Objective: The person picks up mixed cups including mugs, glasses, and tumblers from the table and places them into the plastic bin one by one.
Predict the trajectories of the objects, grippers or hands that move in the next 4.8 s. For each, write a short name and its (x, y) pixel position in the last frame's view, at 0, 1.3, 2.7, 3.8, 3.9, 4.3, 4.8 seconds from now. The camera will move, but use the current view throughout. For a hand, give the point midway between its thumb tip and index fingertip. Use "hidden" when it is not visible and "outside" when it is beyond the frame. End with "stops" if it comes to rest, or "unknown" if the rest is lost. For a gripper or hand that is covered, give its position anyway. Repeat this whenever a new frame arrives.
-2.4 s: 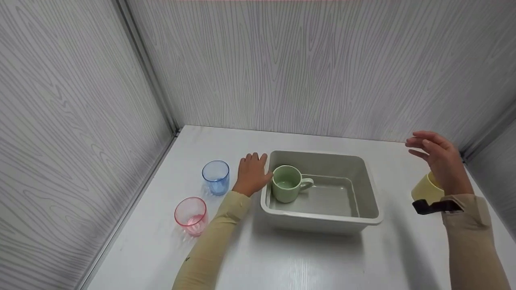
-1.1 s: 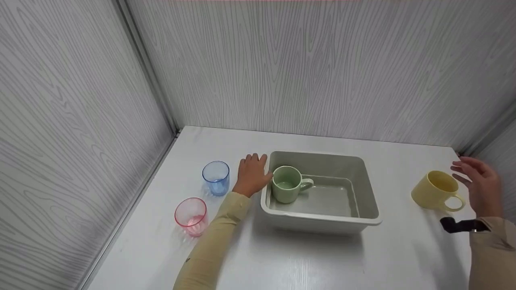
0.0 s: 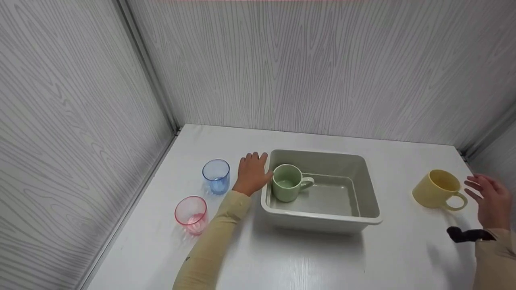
right hand: (469, 172) (473, 179) (467, 185) (459, 187) stops

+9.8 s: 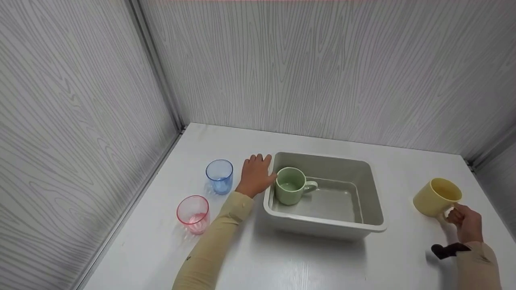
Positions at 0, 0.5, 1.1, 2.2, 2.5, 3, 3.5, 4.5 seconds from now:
yellow mug: (437, 197) (437, 198) (438, 198) (442, 199) (444, 195) (447, 185) (447, 174) hidden
right hand: (454, 207) (453, 207) (450, 204) (455, 202) (460, 201) (470, 195) (473, 183) unknown

